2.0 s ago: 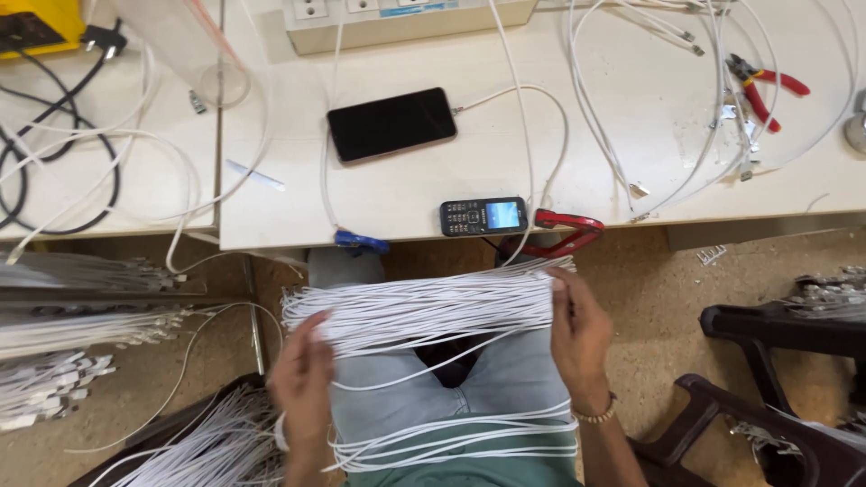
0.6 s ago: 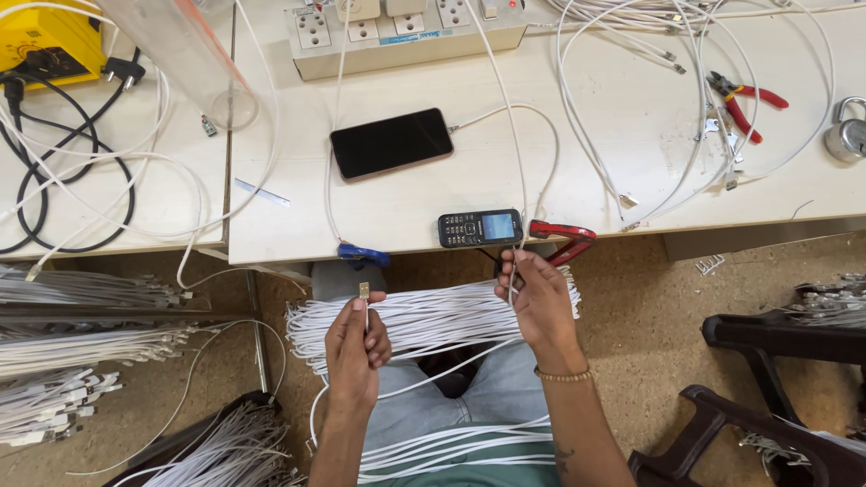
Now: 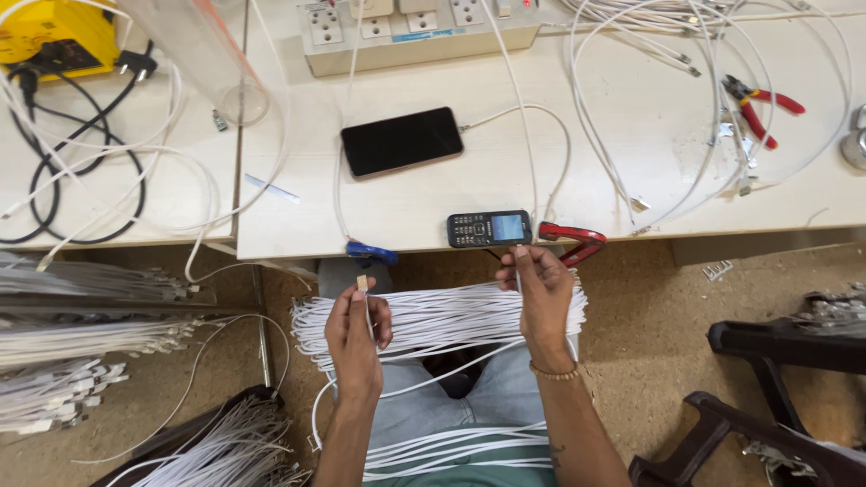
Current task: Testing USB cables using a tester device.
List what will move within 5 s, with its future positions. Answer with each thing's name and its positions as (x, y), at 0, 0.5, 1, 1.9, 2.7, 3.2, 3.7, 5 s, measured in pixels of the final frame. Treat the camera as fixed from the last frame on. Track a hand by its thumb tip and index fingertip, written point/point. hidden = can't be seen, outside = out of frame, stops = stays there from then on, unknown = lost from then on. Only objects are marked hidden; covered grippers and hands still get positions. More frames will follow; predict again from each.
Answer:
white USB cable: (444, 433) (440, 436) (440, 437) (440, 436) (440, 439) (454, 428) (399, 443) hidden
white USB cable: (442, 375) (442, 375) (442, 375) (442, 375) (442, 375) (442, 375) (442, 375) (441, 465)
left hand: (360, 292)/(376, 280) (352, 272)/(367, 265) (352, 271)/(366, 267) (357, 258)/(376, 262) (353, 262)/(372, 271) (341, 311)/(355, 318) (306, 400)/(290, 400) (361, 409)/(451, 383)
right hand: (523, 249)/(513, 250) (521, 249)/(512, 252) (521, 250)/(511, 252) (519, 250)/(510, 255) (518, 250)/(511, 256) (591, 320)/(591, 316) (497, 352)/(486, 354) (574, 442)/(538, 450)

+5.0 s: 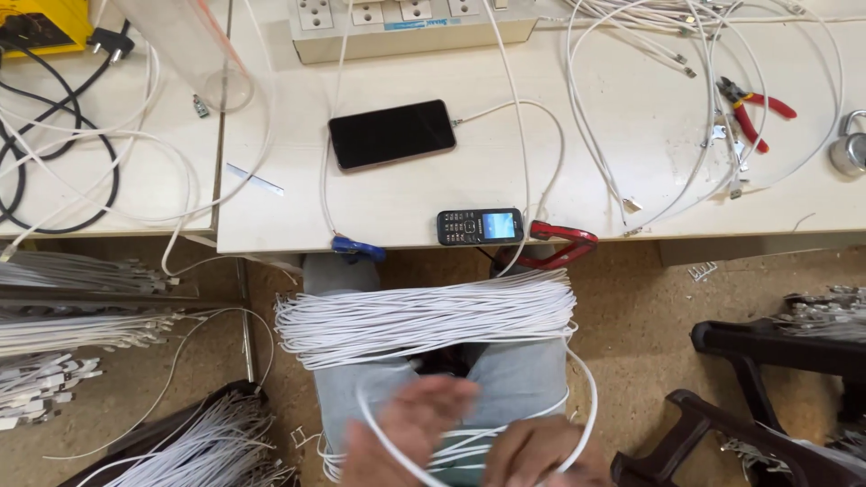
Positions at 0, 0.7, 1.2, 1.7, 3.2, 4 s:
white USB cable: (433, 480) (473, 425) (438, 441) (440, 443) stops
right hand: (568, 458)/(531, 466) (659, 322)/(654, 320) (557, 299)/(552, 286) (514, 279)/(502, 272) (517, 254)/(506, 257) (516, 253)/(503, 257)

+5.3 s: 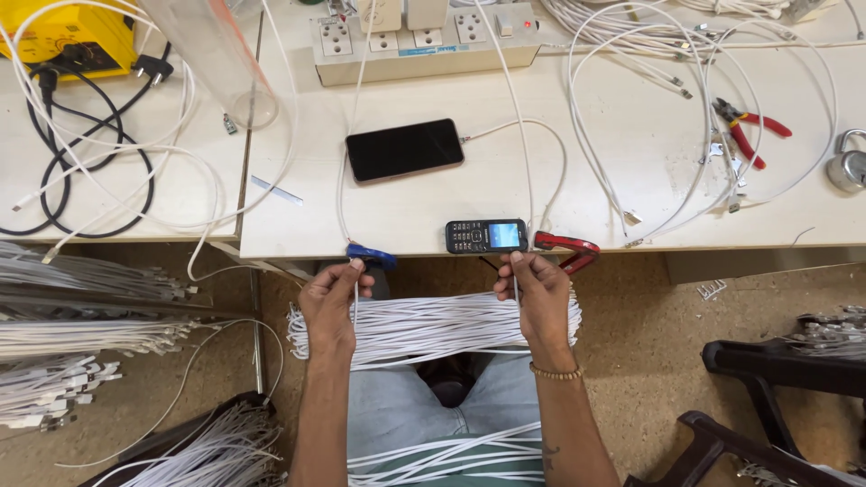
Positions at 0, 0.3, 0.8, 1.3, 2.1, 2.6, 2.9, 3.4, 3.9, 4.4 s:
white USB cable: (447, 445) (447, 446) (449, 446) (449, 446) (455, 440) (399, 481) hidden hidden hidden hidden
white USB cable: hidden hidden hidden hidden hidden hidden (455, 358) (475, 410) (493, 424) (506, 384)
left hand: (359, 264)/(360, 267) (359, 265)/(363, 267) (359, 261)/(362, 276) (359, 262)/(364, 278) (353, 325)/(353, 338) (286, 402)/(248, 398) (421, 395)/(423, 383) (301, 442)/(317, 457) unknown
right hand: (517, 255)/(505, 260) (518, 255)/(505, 260) (517, 255)/(508, 262) (517, 256)/(506, 262) (570, 326)/(563, 324) (521, 364)/(506, 362) (510, 352)/(498, 363) (643, 405)/(613, 396) (722, 341)/(697, 339) (781, 353)/(745, 345)

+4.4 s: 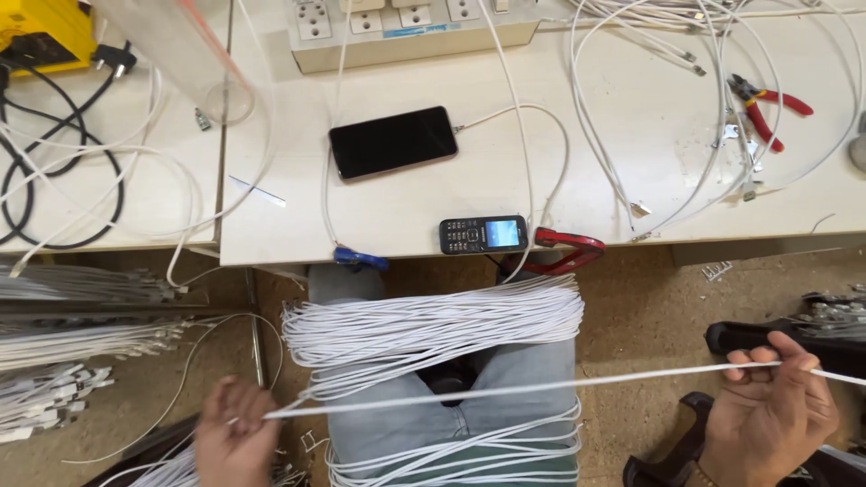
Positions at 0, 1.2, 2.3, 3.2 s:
white USB cable: (514, 390) (513, 375) (517, 433) (467, 434)
left hand: (215, 379)/(219, 380) (204, 372)/(210, 375) (105, 425)/(123, 416) (396, 367)/(406, 364)
right hand: (815, 362)/(773, 349) (853, 371)/(809, 354) (844, 380)/(838, 357) (521, 315)/(512, 312)

